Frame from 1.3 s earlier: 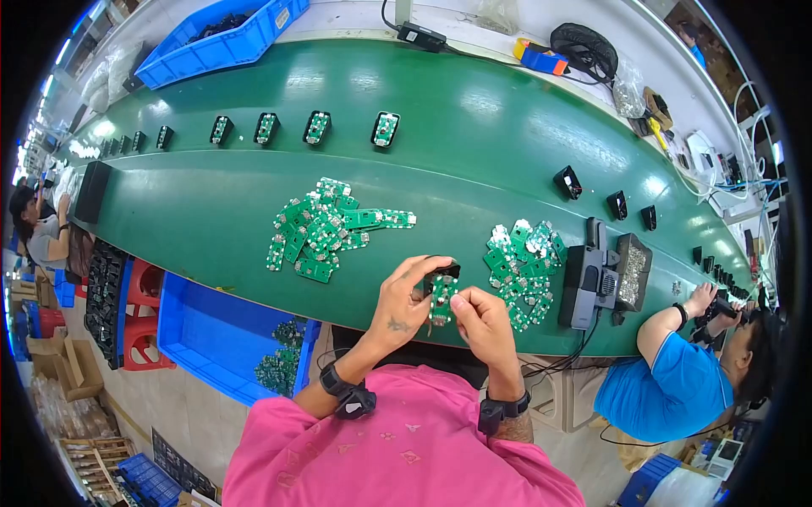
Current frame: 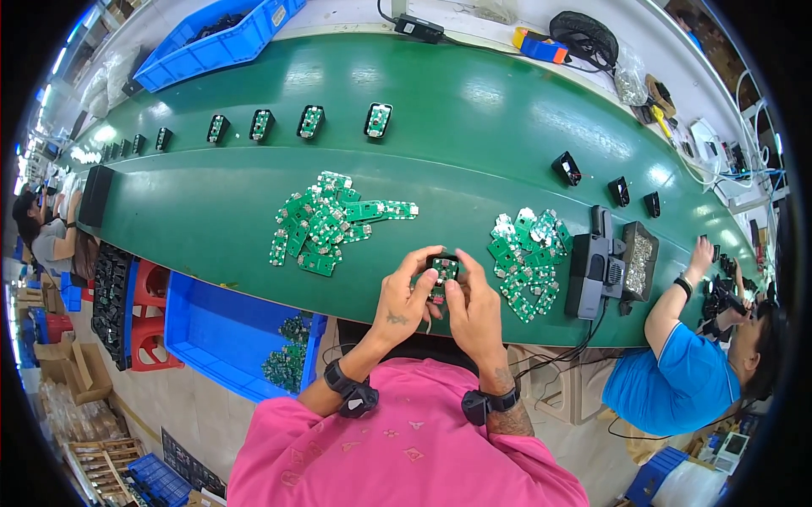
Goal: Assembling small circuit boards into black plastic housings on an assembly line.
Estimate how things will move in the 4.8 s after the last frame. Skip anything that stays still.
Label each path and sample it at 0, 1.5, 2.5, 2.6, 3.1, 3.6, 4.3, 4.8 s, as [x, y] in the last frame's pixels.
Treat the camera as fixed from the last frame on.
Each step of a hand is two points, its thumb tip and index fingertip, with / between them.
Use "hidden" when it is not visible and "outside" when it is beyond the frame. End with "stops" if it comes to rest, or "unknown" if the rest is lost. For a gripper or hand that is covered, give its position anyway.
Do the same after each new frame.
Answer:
black plastic housing: [443, 275] [462, 284] [439, 269] [434, 267] [406, 133] [389, 112] stops
green circuit board: [443, 276] hidden hidden hidden [406, 131] [389, 111] stops
black plastic housing: [567, 169] [567, 169] [567, 169] [567, 169] [567, 169] [567, 169] [414, 274] [392, 266]
left hand: [433, 271]/[438, 251] [449, 283]/[457, 258] [442, 252]/[438, 254] [439, 252]/[435, 252] [394, 273]/[395, 264] [388, 270]/[392, 264] [440, 302]/[430, 249] [435, 299]/[435, 287]
right hand: [450, 282]/[457, 262] [457, 287]/[465, 262] [459, 264]/[442, 262] [455, 262]/[439, 259] [440, 137]/[451, 128] [466, 130]/[483, 124] [447, 290]/[465, 262] [499, 262]/[511, 236]

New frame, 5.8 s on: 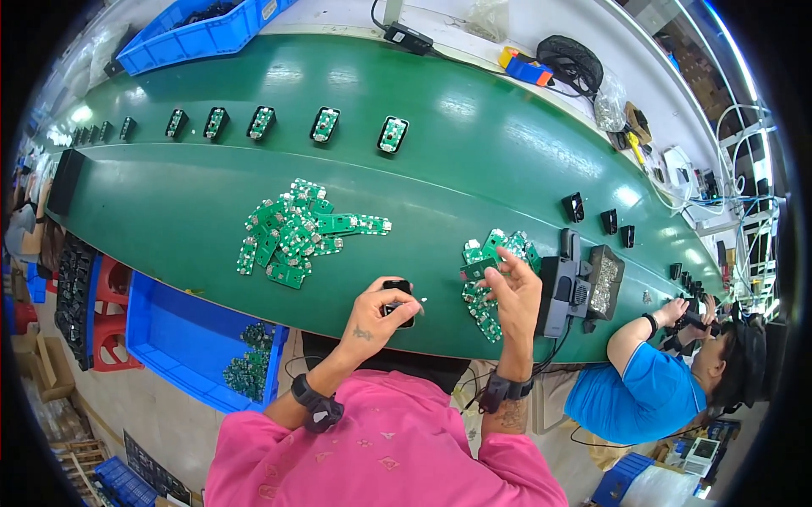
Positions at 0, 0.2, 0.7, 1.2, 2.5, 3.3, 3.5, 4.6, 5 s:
black plastic housing: [397, 303] [410, 300] [410, 311] [415, 301] [423, 298] [419, 294] [419, 301] [421, 303] [424, 306]
green circuit board: [480, 269] [452, 279] [428, 293] [429, 295] [421, 306] [418, 306] [416, 312] [421, 310] [435, 317]
left hand: [415, 309]/[416, 310] [425, 301]/[427, 306] [422, 296]/[425, 299] [432, 321]/[418, 277] [428, 315]/[430, 280] [418, 315]/[424, 272] [415, 320]/[429, 277] [414, 331]/[423, 283] [417, 329]/[437, 291]
right hand: [486, 271]/[490, 259] [463, 288]/[463, 278] [437, 306]/[441, 291] [449, 306]/[443, 297] [432, 303]/[424, 304] [431, 314]/[435, 315] [430, 320]/[435, 321] [441, 301]/[436, 303] [448, 304]/[448, 326]

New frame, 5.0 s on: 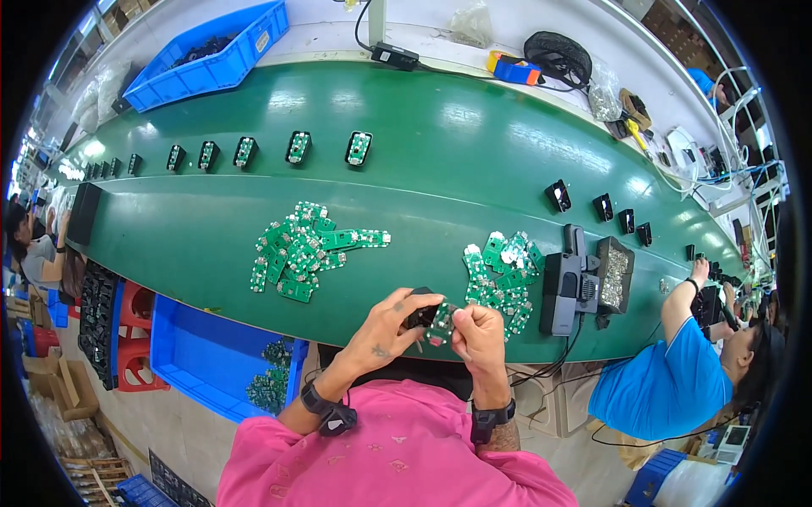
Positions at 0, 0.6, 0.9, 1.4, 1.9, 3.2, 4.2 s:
black plastic housing: [422, 311] [427, 292] [424, 293] [417, 301] [428, 307] [400, 156] [377, 147]
green circuit board: [441, 322] [429, 307] [429, 304] [416, 305] [428, 306] [400, 154] [377, 146]
black plastic housing: [558, 195] [558, 195] [558, 195] [558, 195] [558, 195] [558, 195] [391, 286]
left hand: [425, 335]/[440, 297] [423, 305]/[427, 270] [412, 308]/[416, 269] [416, 295]/[417, 278] [422, 299]/[426, 283] [384, 293]/[385, 289] [422, 317]/[408, 269]
right hand: [454, 309]/[455, 330] [432, 319]/[433, 335] [433, 313]/[437, 326] [429, 314]/[437, 314] [432, 307]/[438, 277] [403, 150]/[408, 152] [412, 296]/[425, 271]

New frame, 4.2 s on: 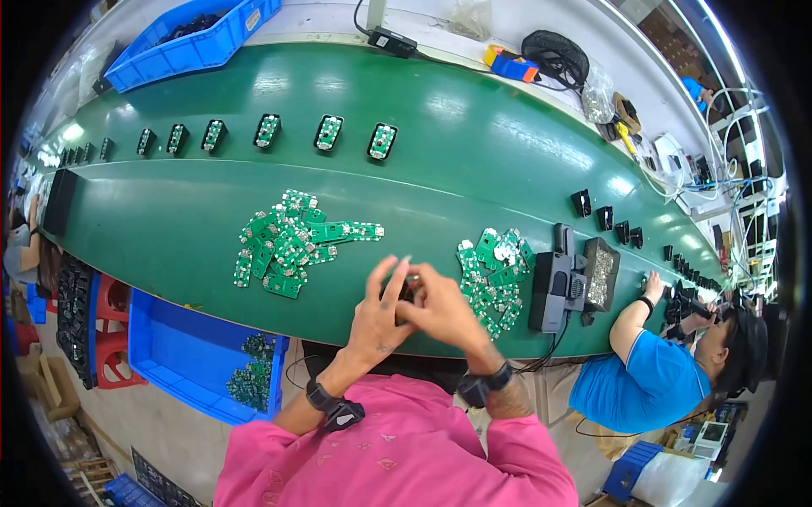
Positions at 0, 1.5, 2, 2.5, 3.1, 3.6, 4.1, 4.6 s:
black plastic housing: [407, 293] [425, 299] [429, 308] [433, 294] [439, 302] [440, 295] [443, 305] [441, 307]
green circuit board: hidden [438, 306] [424, 305] [423, 304] [425, 311] [432, 306] [435, 322] [435, 322]
left hand: [416, 314]/[405, 266] [421, 308]/[429, 303] [425, 335]/[426, 286] [425, 325]/[424, 281] [430, 320]/[437, 288] [425, 316]/[432, 279] [427, 332]/[448, 299] [429, 332]/[449, 298]
right hand: [407, 293]/[419, 267] [452, 303]/[442, 290] [438, 307]/[436, 292] [435, 310]/[442, 292] [437, 316]/[429, 309] [445, 316]/[446, 319] [447, 332]/[449, 332] [446, 333]/[449, 333]

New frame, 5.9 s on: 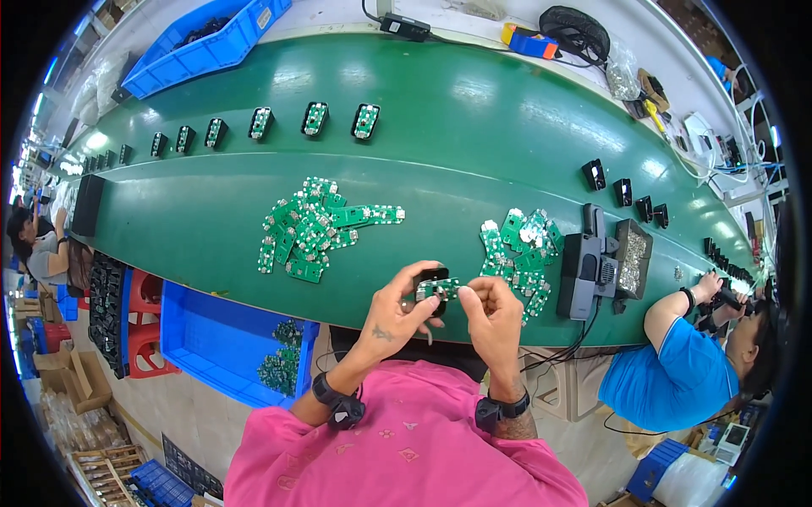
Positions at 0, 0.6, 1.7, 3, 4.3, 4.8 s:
black plastic housing: [431, 286] [432, 278] [443, 274] [442, 281] [438, 283] [435, 277]
left hand: [435, 307]/[434, 268] [436, 308]/[431, 259] [437, 290]/[446, 261] [428, 292]/[442, 256] [433, 283]/[438, 261] [427, 274]/[432, 254]
right hand: [458, 294]/[458, 295] [449, 300]/[447, 293] [449, 304]/[451, 317] [445, 302]/[448, 317] [445, 292]/[452, 303] [444, 287]/[446, 263]

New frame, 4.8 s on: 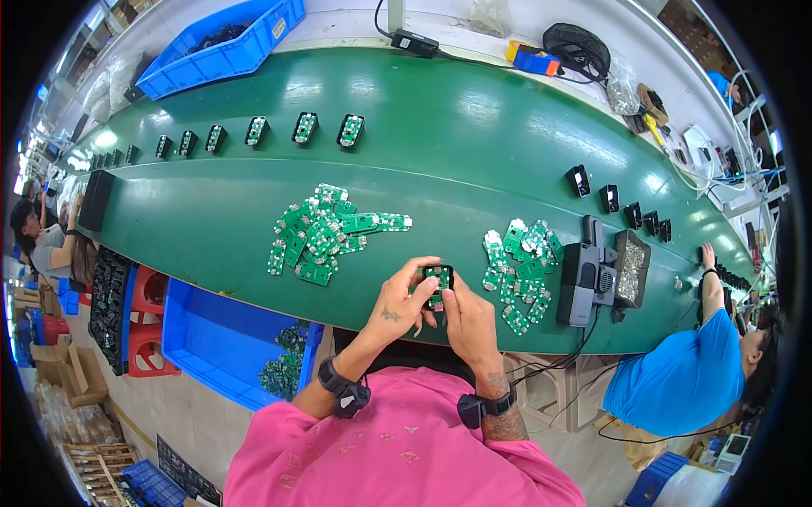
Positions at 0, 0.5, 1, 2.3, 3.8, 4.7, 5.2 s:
black plastic housing: [438, 284] [442, 289] [455, 296] [430, 285] [430, 293] [400, 143] [365, 141]
green circuit board: [436, 285] [442, 286] hidden [429, 281] [430, 289] [400, 142] [365, 140]
left hand: [430, 280]/[435, 262] [436, 282]/[441, 261] [444, 300]/[449, 276] [415, 256]/[417, 290] [412, 261]/[407, 295] [407, 287]/[405, 288] [402, 285]/[398, 288]
right hand: [446, 293]/[448, 270] [446, 291]/[454, 262] [453, 299]/[463, 277] [452, 284]/[429, 273] [427, 309]/[433, 286] [393, 168]/[412, 126] [391, 161]/[409, 128]

